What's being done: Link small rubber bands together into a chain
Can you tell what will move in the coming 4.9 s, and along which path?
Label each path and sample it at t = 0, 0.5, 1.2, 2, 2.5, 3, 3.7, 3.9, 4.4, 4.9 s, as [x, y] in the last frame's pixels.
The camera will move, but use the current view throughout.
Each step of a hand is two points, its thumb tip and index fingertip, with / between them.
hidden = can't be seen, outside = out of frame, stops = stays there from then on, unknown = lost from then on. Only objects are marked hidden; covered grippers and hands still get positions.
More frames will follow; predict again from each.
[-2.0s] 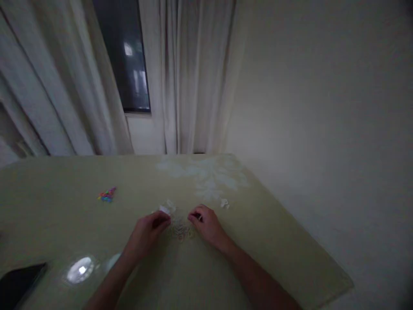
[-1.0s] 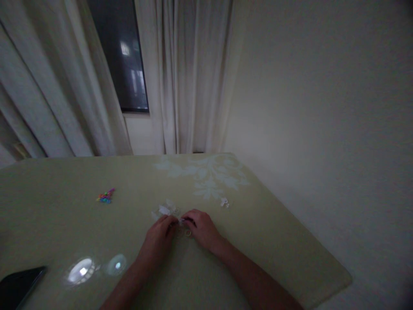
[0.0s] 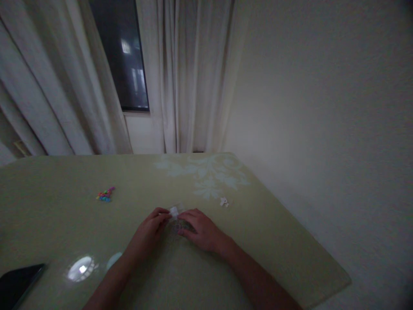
bunch of pale pink rubber bands: hidden hidden [181, 222] [179, 223] [180, 222] [180, 225] [179, 223] [175, 217] [171, 215] [177, 220]
left hand: [167, 219]/[173, 218] [176, 236]/[179, 232] [175, 226]/[180, 226] [175, 224]/[177, 227] [181, 225]/[180, 229] [181, 228]/[180, 235] [182, 225]/[180, 228] [177, 216]/[176, 220] [173, 212]/[172, 213] [179, 218]/[176, 222]
right hand: [177, 233]/[175, 218] [182, 234]/[180, 228] [189, 218]/[183, 218] [190, 221]/[185, 219] [181, 223]/[181, 224] [186, 223]/[185, 225] [184, 224]/[183, 225] [181, 233]/[180, 231] [174, 252]/[176, 248] [183, 224]/[184, 225]

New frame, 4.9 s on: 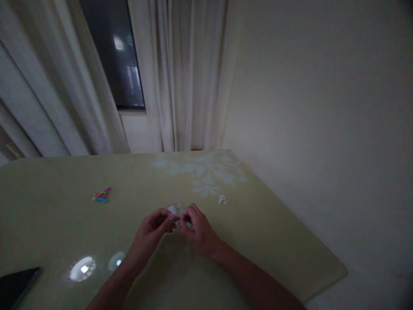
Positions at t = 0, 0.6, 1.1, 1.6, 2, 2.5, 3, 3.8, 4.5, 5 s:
bunch of pale pink rubber bands: [175, 219] [180, 220] [166, 211] [167, 210] [169, 210] [175, 215] [175, 217] [171, 213] [177, 216] [175, 216]
left hand: [176, 217]/[174, 221] [183, 221]/[184, 225] [166, 209]/[167, 211] [166, 208]/[170, 208] [171, 213]/[172, 212] [178, 219]/[178, 218] [181, 218]/[177, 224] [175, 214]/[174, 214] [180, 219]/[181, 220] [176, 214]/[174, 218]
right hand: [181, 223]/[182, 224] [186, 221]/[185, 219] [177, 232]/[177, 227] [187, 222]/[188, 222] [183, 224]/[182, 225] [186, 217]/[186, 217] [189, 212]/[188, 211] [185, 225]/[185, 225] [184, 216]/[183, 219] [195, 208]/[195, 210]

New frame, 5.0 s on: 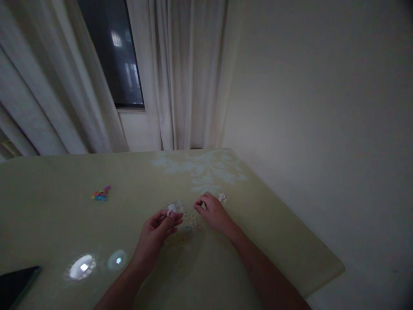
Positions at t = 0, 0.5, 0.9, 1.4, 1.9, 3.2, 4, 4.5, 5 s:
bunch of pale pink rubber bands: [174, 214] [176, 214] [173, 216] [177, 215] [178, 218] [179, 223] [162, 208] hidden hidden
left hand: [176, 212]/[174, 216] [178, 215]/[176, 214] [179, 215]/[174, 218] [180, 216]/[181, 217] [183, 221]/[183, 221] [185, 227]/[185, 230] [166, 209]/[165, 210] [163, 209]/[166, 212] [156, 219]/[165, 211]
right hand: [194, 206]/[195, 208] [195, 221]/[195, 221] [184, 219]/[188, 217] [182, 219]/[186, 218] [180, 221]/[185, 218] [181, 222]/[179, 220] [189, 206]/[188, 207] [187, 207]/[186, 209] [186, 210]/[185, 211]

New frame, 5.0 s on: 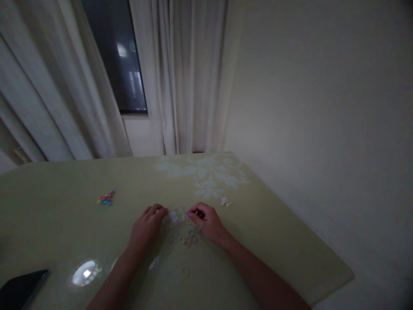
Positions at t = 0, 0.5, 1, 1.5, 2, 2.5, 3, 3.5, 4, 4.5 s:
bunch of yellow rubber bands: [186, 242] [186, 242] [186, 242] [186, 242] [186, 242] hidden hidden hidden [186, 221] [180, 222]
left hand: [160, 224]/[168, 215] [168, 213]/[167, 218] [165, 219]/[169, 220] [167, 215]/[169, 220] [167, 217]/[171, 220] [166, 215]/[170, 218] [171, 220]/[173, 222] [177, 235]/[181, 239] [180, 226]/[187, 221] [179, 222]/[181, 221]
right hand: [189, 214]/[188, 215] [189, 214]/[188, 216] [189, 214]/[187, 216] [189, 214]/[187, 216] [189, 218]/[188, 218] [186, 247]/[184, 246] [187, 249]/[186, 244] [189, 244]/[187, 242] [187, 221]/[188, 222] [187, 218]/[188, 217]

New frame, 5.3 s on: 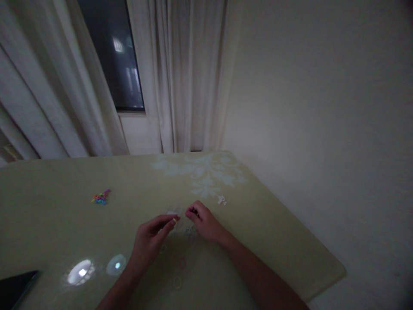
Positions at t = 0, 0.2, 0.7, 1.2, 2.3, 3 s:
bunch of yellow rubber bands: [176, 221] [176, 221] [176, 220] [167, 215] [176, 223] [181, 221]
left hand: [176, 222]/[177, 219] [177, 221]/[177, 220] [176, 222]/[177, 222] [168, 215]/[165, 213] [176, 224]/[177, 224] [177, 224]/[180, 222]
right hand: [186, 213]/[187, 216] [181, 214]/[184, 219] [179, 219]/[181, 221] [177, 279]/[175, 279] [187, 212]/[187, 215] [185, 218]/[187, 222]

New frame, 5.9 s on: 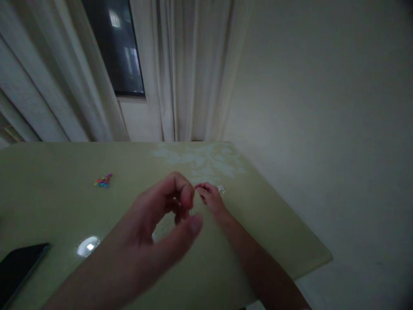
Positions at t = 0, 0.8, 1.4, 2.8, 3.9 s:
bunch of light blue rubber bands: hidden hidden [187, 206] [181, 208] [169, 204]
left hand: [197, 211]/[182, 211] [170, 215]/[175, 218] [172, 216]/[173, 219] [178, 210]/[180, 211] [168, 204]/[172, 198]
right hand: [196, 188]/[194, 189] [186, 215]/[186, 215] [186, 204]/[188, 206] [180, 206]/[185, 205] [185, 200]/[185, 203]

